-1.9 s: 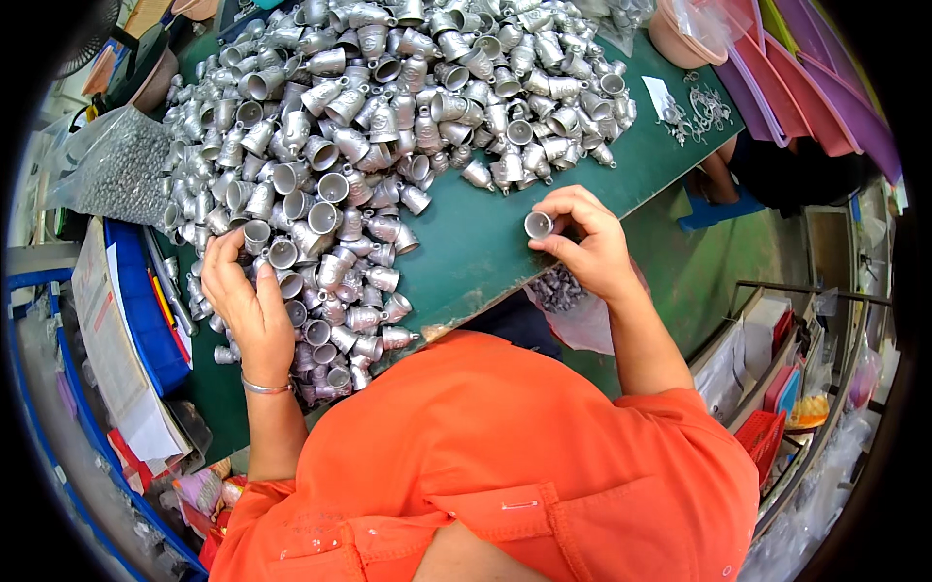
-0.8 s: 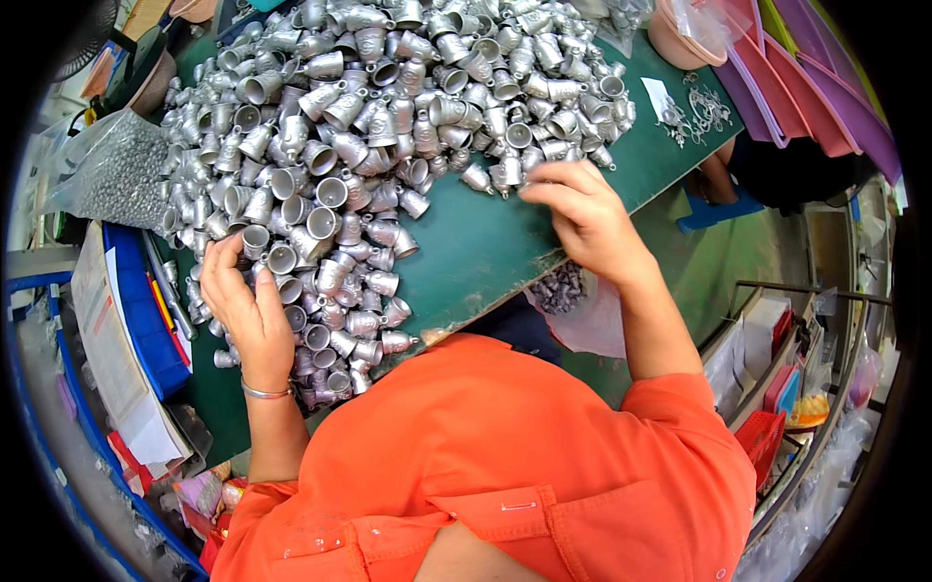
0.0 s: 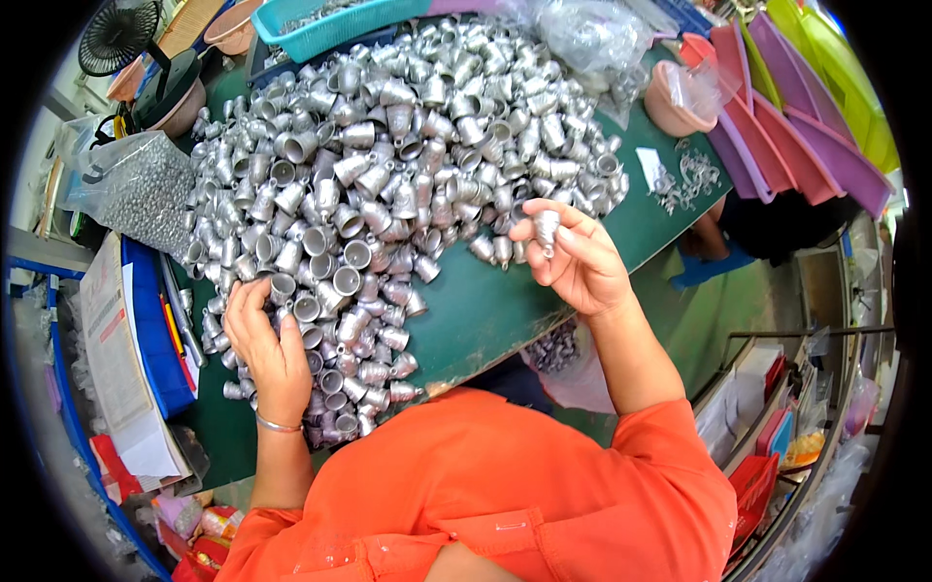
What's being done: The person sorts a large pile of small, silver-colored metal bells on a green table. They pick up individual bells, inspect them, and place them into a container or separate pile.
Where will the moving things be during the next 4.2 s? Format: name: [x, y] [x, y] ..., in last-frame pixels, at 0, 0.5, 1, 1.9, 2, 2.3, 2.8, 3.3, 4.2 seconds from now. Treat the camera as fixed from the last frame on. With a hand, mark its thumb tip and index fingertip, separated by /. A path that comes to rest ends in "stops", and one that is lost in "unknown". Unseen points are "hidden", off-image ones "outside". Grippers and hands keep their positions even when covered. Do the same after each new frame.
small silver bell: hidden hidden hidden [514, 282] [520, 287] [514, 296] [505, 308] [497, 321] hidden
small silver bell: [427, 268] [427, 268] [427, 268] [427, 268] [427, 268] [427, 268] [442, 284] [480, 287] hidden
right hand: [557, 223]/[526, 198] [627, 27]/[627, 25] [538, 251]/[521, 234] [536, 266]/[499, 281] [537, 265]/[500, 288] [458, 279]/[432, 269] [460, 289]/[441, 274] [494, 261]/[477, 312] [455, 310]/[429, 302]

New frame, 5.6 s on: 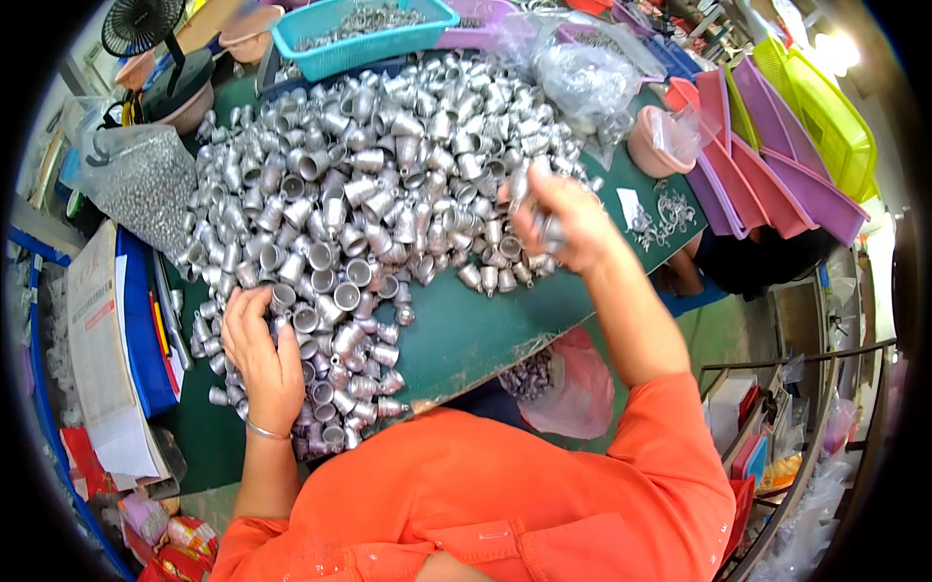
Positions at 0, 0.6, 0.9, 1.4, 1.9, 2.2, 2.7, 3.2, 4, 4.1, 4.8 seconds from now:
small silver bell: [507, 281] [507, 281] [507, 281] [501, 300] [515, 313] [531, 300] hidden hidden hidden hidden hidden
small silver bell: hidden hidden hidden hidden hidden hidden [564, 282] [584, 286] [576, 321] [580, 316] [567, 319]
right hand: [534, 164]/[503, 198] [586, 332]/[594, 328] [564, 320]/[560, 314] [515, 307]/[507, 288] [522, 318]/[503, 302] [547, 287]/[507, 277] [619, 272]/[608, 262] [569, 297]/[584, 273] [555, 297]/[559, 297] [562, 294]/[565, 295] [533, 314]/[551, 290]

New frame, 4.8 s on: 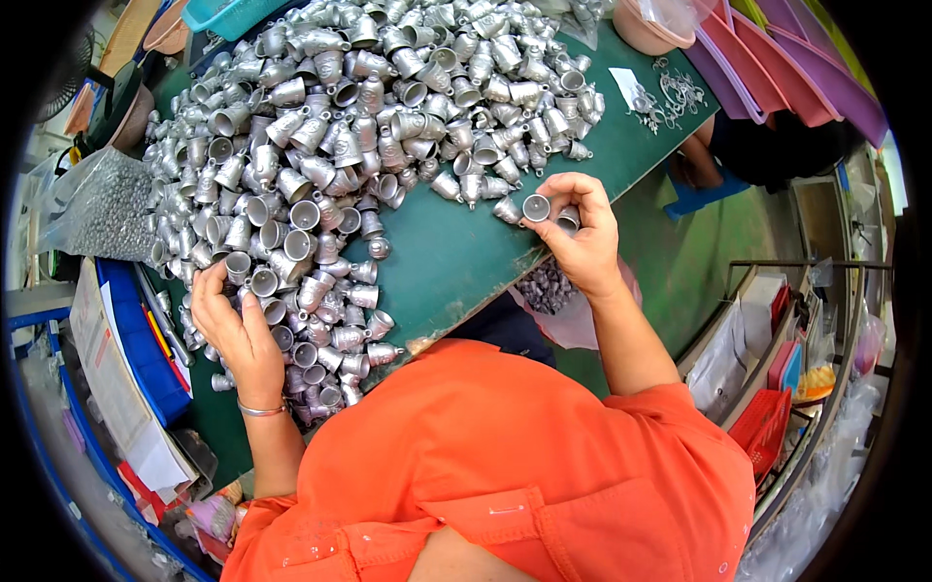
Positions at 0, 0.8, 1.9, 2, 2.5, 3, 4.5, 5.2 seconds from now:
small silver bell: [507, 211] [513, 222] [545, 204] hidden hidden hidden hidden hidden
small silver bell: [497, 186] [497, 186] [511, 203] [526, 202] hidden hidden hidden hidden
small silver bell: hidden [506, 170] [506, 170] [506, 170] [506, 170] [518, 191] hidden hidden
small silver bell: [472, 188] [472, 188] [472, 188] [472, 188] [472, 188] [472, 188] [547, 216] [527, 216]
small silver bell: hidden hidden hidden hidden hidden hidden [469, 166] [502, 179]
right hand: [528, 220]/[545, 188] [508, 241]/[518, 203] [509, 223]/[507, 190] [535, 218]/[518, 193] [585, 212]/[581, 208] [511, 208]/[531, 173] [526, 184]/[509, 173] [511, 194]/[490, 167]

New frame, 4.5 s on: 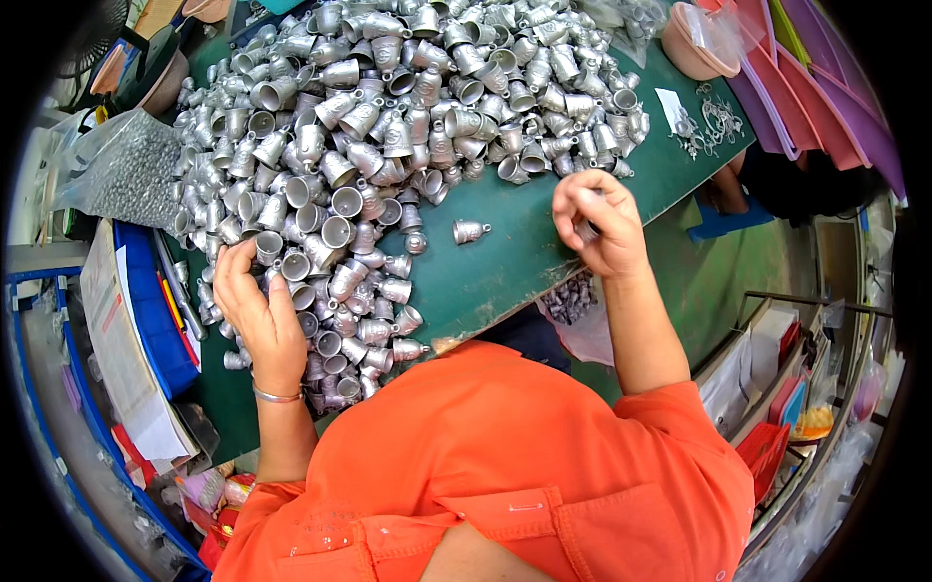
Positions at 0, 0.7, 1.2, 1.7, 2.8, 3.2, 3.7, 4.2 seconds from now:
small silver bell: [469, 231] [469, 231] [469, 231] [469, 231] [463, 230] [504, 253] hidden hidden
small silver bell: [585, 230] [567, 228] [606, 255] [673, 99] hidden hidden hidden hidden
small silver bell: [513, 170] [546, 188] [594, 221] [651, 49] hidden hidden hidden hidden
small silver bell: hidden hidden hidden hidden [395, 262] [419, 269] [448, 278] [470, 271]
left hand: [271, 281]/[252, 242] [273, 281]/[252, 243] [264, 277]/[246, 242] [246, 305]/[229, 284] [386, 283]/[389, 260] [414, 284]/[419, 256] [450, 301]/[437, 266] [346, 272]/[342, 241]
right hand: [568, 195]/[552, 182] [554, 204]/[535, 174] [620, 200]/[574, 189] [668, 34]/[643, 34] [476, 241]/[472, 214] [520, 251]/[485, 236] [496, 210]/[491, 186] [506, 219]/[505, 181]

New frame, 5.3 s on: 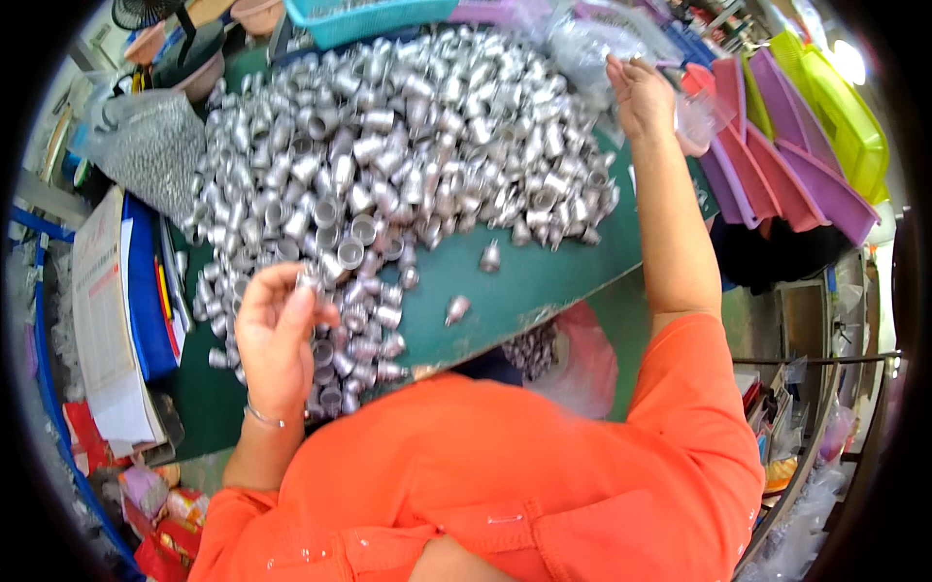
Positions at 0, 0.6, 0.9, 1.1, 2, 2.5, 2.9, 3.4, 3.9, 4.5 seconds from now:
small silver bell: [309, 284] [316, 276] [319, 276] [322, 279] [328, 278] [311, 282] [315, 280] [393, 294] hidden hidden
small silver bell: [491, 256] [485, 264] [476, 269] [487, 261] [471, 306] [461, 315] [453, 322] [443, 332] hidden hidden
small silver bell: [409, 275] [409, 275] [409, 275] [409, 275] [409, 275] [405, 278] [445, 273] [463, 284] hidden hidden
left hand: [303, 289]/[302, 266] [299, 284]/[306, 259] [302, 286]/[308, 263] [304, 288]/[309, 266] [312, 286]/[321, 262] [298, 292]/[302, 267] [302, 289]/[309, 268] [403, 316]/[397, 283] [352, 291]/[339, 259] [350, 281]/[337, 254]
right hand: [626, 65]/[624, 58] [482, 276]/[485, 246] [488, 280]/[482, 234] [507, 255]/[489, 236] [450, 322]/[461, 280] [438, 284]/[417, 271] [465, 246]/[448, 271] [460, 253]/[440, 291] [584, 327]/[587, 322] [389, 249]/[387, 237]

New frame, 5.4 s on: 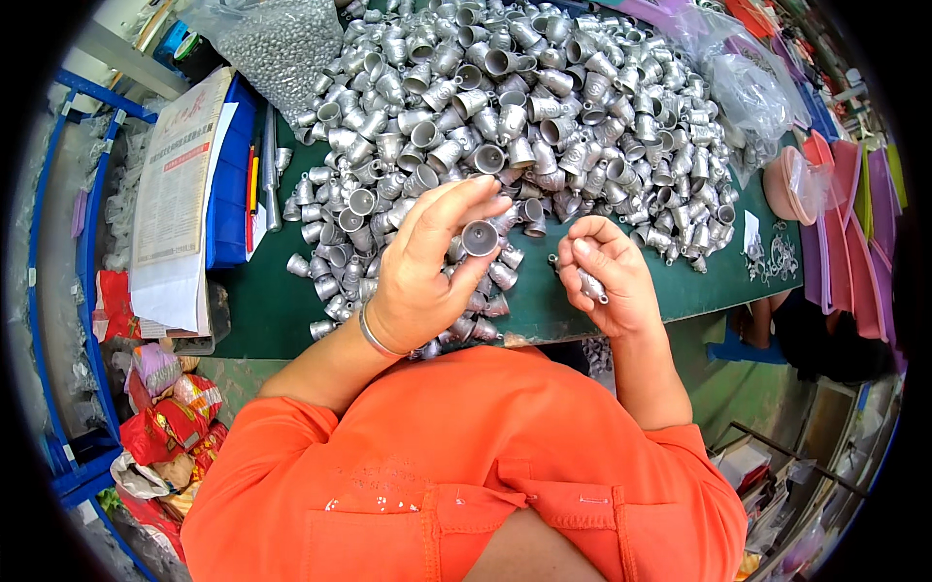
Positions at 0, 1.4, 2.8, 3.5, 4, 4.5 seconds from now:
small silver bell: hidden [589, 272] [587, 245] [690, 137] [667, 184] [664, 352]
small silver bell: hidden hidden [508, 240] [455, 236] [449, 209] hidden
left hand: [480, 246]/[479, 179] [480, 246]/[487, 239] [511, 267]/[505, 215] [485, 253]/[481, 199] [479, 221]/[465, 162] [437, 195]/[431, 153]
right hand: [581, 253]/[575, 234] [595, 246]/[570, 265] [596, 220]/[571, 246] [695, 134]/[676, 133] [682, 138]/[642, 144] [650, 355]/[648, 342]

